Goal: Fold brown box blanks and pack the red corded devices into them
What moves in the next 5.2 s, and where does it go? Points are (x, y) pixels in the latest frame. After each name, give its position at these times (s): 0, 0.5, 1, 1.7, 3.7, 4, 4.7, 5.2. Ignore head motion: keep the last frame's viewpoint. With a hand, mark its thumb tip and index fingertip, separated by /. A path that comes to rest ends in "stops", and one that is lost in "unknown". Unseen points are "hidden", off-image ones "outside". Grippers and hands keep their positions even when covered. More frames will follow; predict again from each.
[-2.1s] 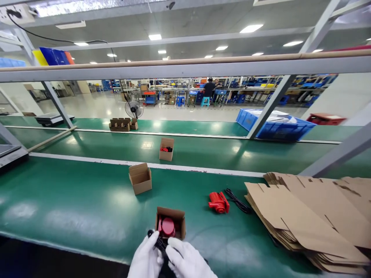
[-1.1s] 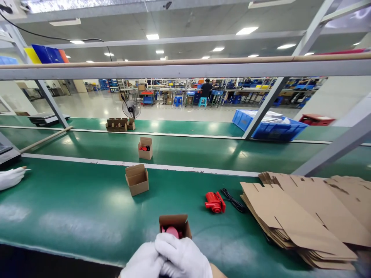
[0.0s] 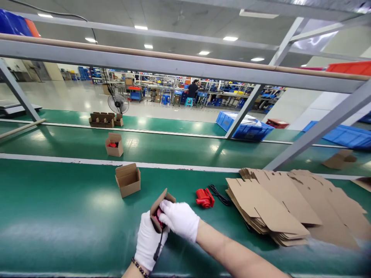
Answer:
brown cardboard box: (264, 205) (264, 205) (264, 205) (264, 205) hidden hidden (178, 270) (172, 270)
right hand: (160, 212)/(161, 209) (157, 236)/(154, 240) (161, 222)/(155, 216) (170, 223)/(163, 215) unknown

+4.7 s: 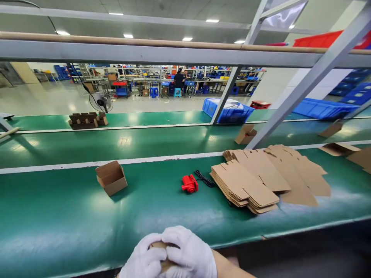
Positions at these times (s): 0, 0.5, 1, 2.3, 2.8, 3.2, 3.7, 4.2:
brown cardboard box: (162, 255) (155, 256) (153, 253) (147, 237) (148, 205) (144, 197) (134, 193) (134, 193)
red corded device: (189, 184) (189, 184) (189, 184) (189, 184) (189, 184) (189, 184) (181, 189) (162, 213)
left hand: (157, 257)/(169, 250) outside/(160, 257) (150, 273)/(147, 259) (132, 211)/(136, 204) (144, 210)/(135, 195) (127, 196)/(130, 191) (153, 209)/(154, 206) (163, 210)/(159, 198)

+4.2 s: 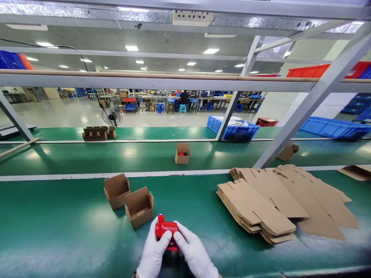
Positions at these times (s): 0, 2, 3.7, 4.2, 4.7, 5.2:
brown cardboard box: (140, 207) hidden (146, 222) stops
red corded device: (167, 232) (133, 211) (139, 226) (140, 232) (143, 232) (143, 228)
right hand: (176, 228)/(170, 223) (150, 215)/(138, 207) (154, 254)/(154, 245) (160, 261)/(144, 245) (158, 270)/(138, 258) (161, 223)/(154, 219)

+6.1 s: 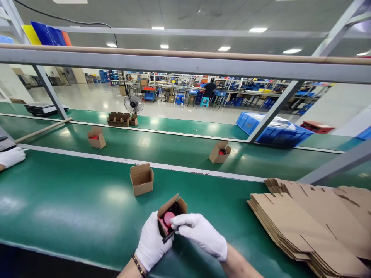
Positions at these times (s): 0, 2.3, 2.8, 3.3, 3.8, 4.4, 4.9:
brown cardboard box: (172, 216) (260, 159) stops
red corded device: (169, 220) (264, 159) stops
brown cardboard box blank: (301, 229) (300, 219) (214, 237) (199, 253) (200, 269) (203, 270) (206, 276)
right hand: (178, 227)/(171, 225) (325, 251)/(318, 221) (234, 271)/(236, 228) (208, 266)/(207, 247) outside/(213, 255) outside/(202, 275) outside/(198, 253)

